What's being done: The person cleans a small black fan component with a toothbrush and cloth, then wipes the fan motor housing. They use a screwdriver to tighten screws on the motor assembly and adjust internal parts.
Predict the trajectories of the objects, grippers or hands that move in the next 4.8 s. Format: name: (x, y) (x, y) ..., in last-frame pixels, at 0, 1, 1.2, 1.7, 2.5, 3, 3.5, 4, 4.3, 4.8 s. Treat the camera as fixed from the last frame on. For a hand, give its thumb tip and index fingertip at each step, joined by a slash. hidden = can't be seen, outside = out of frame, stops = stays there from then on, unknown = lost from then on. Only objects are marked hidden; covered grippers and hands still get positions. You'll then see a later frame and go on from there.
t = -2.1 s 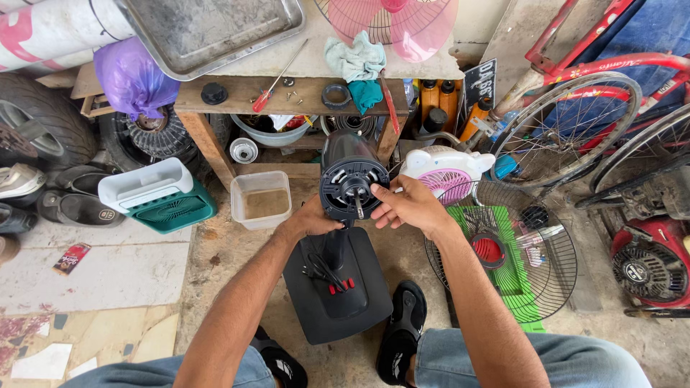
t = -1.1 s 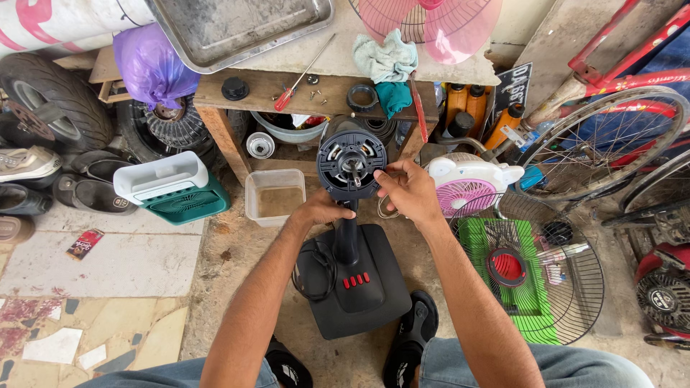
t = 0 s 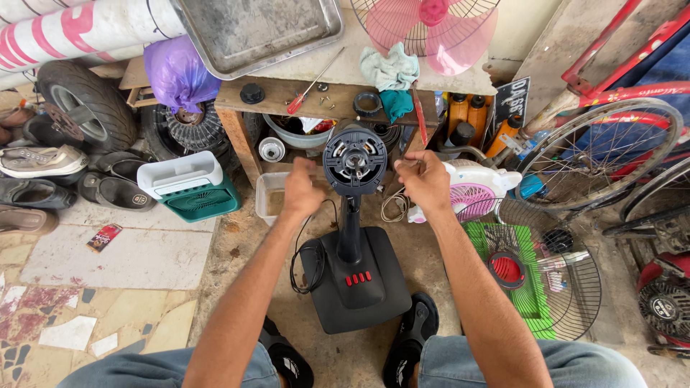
pale mint cloth: (389, 68) (393, 28) (410, 11) (413, 124) (383, 175) (385, 180) (377, 199) (389, 203) (357, 213) (366, 205)
left hand: (317, 193)/(313, 166) (322, 78)/(318, 62) (320, 54)/(314, 38) (409, 104)/(406, 82) (359, 204)/(348, 124) (349, 208)/(351, 125) (349, 190)/(351, 126) (350, 192)/(346, 125) (347, 191)/(346, 125) (341, 188)/(346, 125)
right hand: (398, 165)/(407, 160) (403, 38)/(408, 31) (426, 11)/(427, 15) (413, 106)/(416, 100) (380, 174)/(384, 152) (385, 173)/(397, 153) (375, 202)/(379, 185) (391, 196)/(397, 183) (358, 210)/(362, 196) (367, 199)/(374, 192)

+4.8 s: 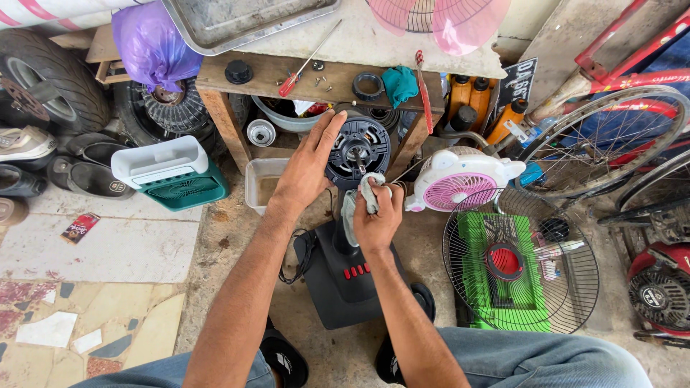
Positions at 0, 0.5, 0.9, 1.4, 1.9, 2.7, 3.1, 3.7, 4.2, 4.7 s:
pale mint cloth: (361, 200) (339, 224) (354, 205) (395, 135) (386, 147) (422, 189) (438, 82) (381, 36) (391, 37) (391, 37)
red-handled screwdriver: (307, 61) (307, 61) (307, 61) (307, 61) (307, 61) (307, 61) (307, 61) (313, 62) (311, 71) (310, 77)
small metal screw: hidden hidden hidden hidden hidden hidden hidden hidden (333, 94) (344, 69)
left hand: (333, 181)/(340, 112) (322, 176)/(339, 111) (332, 180)/(337, 111) (351, 205)/(339, 109) (349, 196)/(340, 112) (343, 195)/(337, 102) (318, 119)/(317, 72) (314, 86)/(314, 56) (296, 86)/(296, 70) (295, 90)/(285, 85)
right hand: (362, 193)/(370, 185) (341, 206)/(342, 191) (357, 188)/(370, 186) (397, 136)/(394, 117) (384, 143)/(382, 125) (430, 172)/(427, 158) (436, 85)/(467, 54) (368, 66)/(382, 44) (339, 100)/(334, 94) (344, 76)/(346, 69)

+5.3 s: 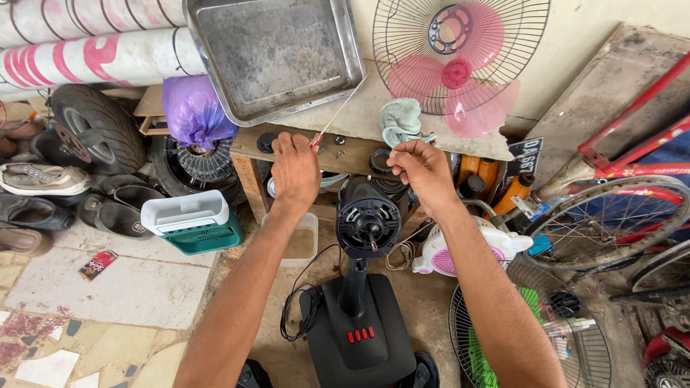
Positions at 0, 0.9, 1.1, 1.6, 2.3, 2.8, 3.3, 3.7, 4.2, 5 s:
red-handled screwdriver: (327, 127) (421, 210) (440, 225) (428, 224) (393, 233) (391, 297) (400, 309) (407, 312) (410, 284) (409, 283)
small metal screw: (389, 167) hidden hidden (403, 276) (363, 242) (336, 219) (333, 222) (356, 228) (371, 216) (367, 220)
left hand: (316, 151)/(302, 147) (394, 294)/(392, 286) (410, 308)/(405, 297) (396, 280)/(402, 268) (353, 240)/(356, 240) (331, 222)/(345, 224) (327, 219)/(338, 225) (352, 221)/(363, 232) (365, 209)/(373, 220) (361, 216)/(364, 225)
right hand: (396, 156)/(393, 155) (432, 259)/(411, 249) (418, 267)/(400, 255) (420, 273)/(401, 266) (416, 289)/(404, 255) (429, 348)/(409, 312) (439, 360)/(419, 324) (446, 380)/(430, 338) (436, 349)/(430, 307) (438, 335)/(434, 302)

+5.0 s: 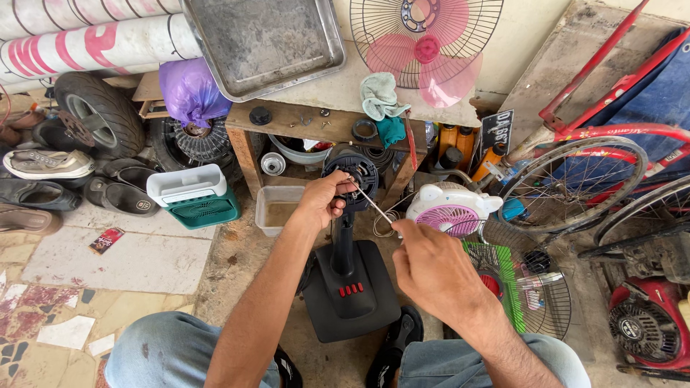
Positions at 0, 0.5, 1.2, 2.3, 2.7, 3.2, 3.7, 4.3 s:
red-handled screwdriver: (382, 213) (378, 229) (373, 226) (392, 213) (414, 174) (407, 176) (409, 179) (430, 198)
left hand: (346, 175)/(349, 184) (348, 172)/(352, 180) (350, 171)/(350, 181) (330, 179)/(336, 172) (326, 181)/(329, 176) (328, 174)/(327, 169) (341, 171)/(339, 169) (340, 171)/(339, 169)
right hand: (404, 251)/(401, 226) (385, 263)/(386, 252) (374, 260)/(379, 253) (413, 233)/(416, 230) (448, 193)/(448, 190) (456, 195)/(460, 193) (460, 197)/(464, 194) (468, 209)/(467, 204)

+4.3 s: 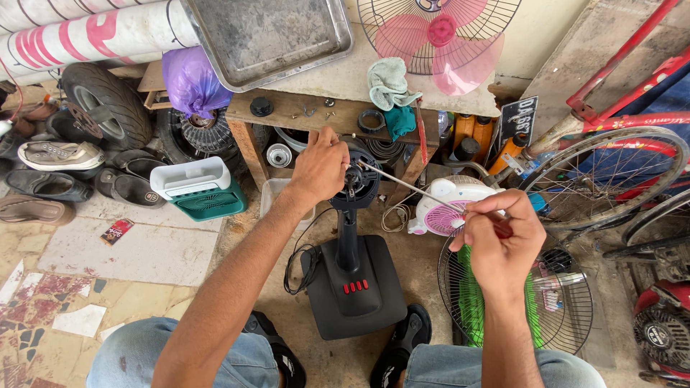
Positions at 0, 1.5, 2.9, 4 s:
black table fan body with motor: (348, 241) (336, 246) (326, 247) (323, 244)
red-handled screwdriver: (437, 199) (410, 206) (371, 206) (382, 199)
left hand: (343, 167)/(342, 164) (348, 166)/(346, 162) (341, 167)/(346, 156) (336, 168)/(343, 148)
right hand: (479, 212)/(478, 207) (440, 221)/(440, 219) (377, 226)/(397, 227) (402, 226)/(417, 215)

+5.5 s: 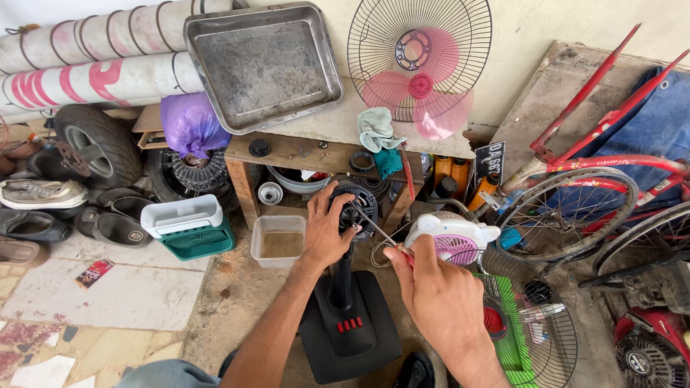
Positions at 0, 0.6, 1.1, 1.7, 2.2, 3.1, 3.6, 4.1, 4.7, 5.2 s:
red-handled screwdriver: (387, 237) (388, 245) (384, 245) (395, 235) (391, 244) (391, 239) (411, 227) (386, 190) (388, 207) (391, 210)
left hand: (358, 232)/(352, 196) (352, 230)/(350, 195) (352, 228)/(354, 192) (352, 228)/(354, 192) (354, 227)/(343, 185) (351, 223)/(352, 192) (350, 222)/(343, 186) (342, 207)/(334, 184) (332, 207)/(323, 198) (333, 206)/(325, 196)
right hand: (394, 258)/(419, 251) (395, 263)/(411, 252) (392, 264)/(407, 257) (404, 251)/(427, 255) (394, 263)/(418, 258) (398, 256)/(424, 258) (427, 225)/(448, 230) (380, 192)/(386, 182) (378, 200)/(387, 211) (382, 204)/(390, 215)

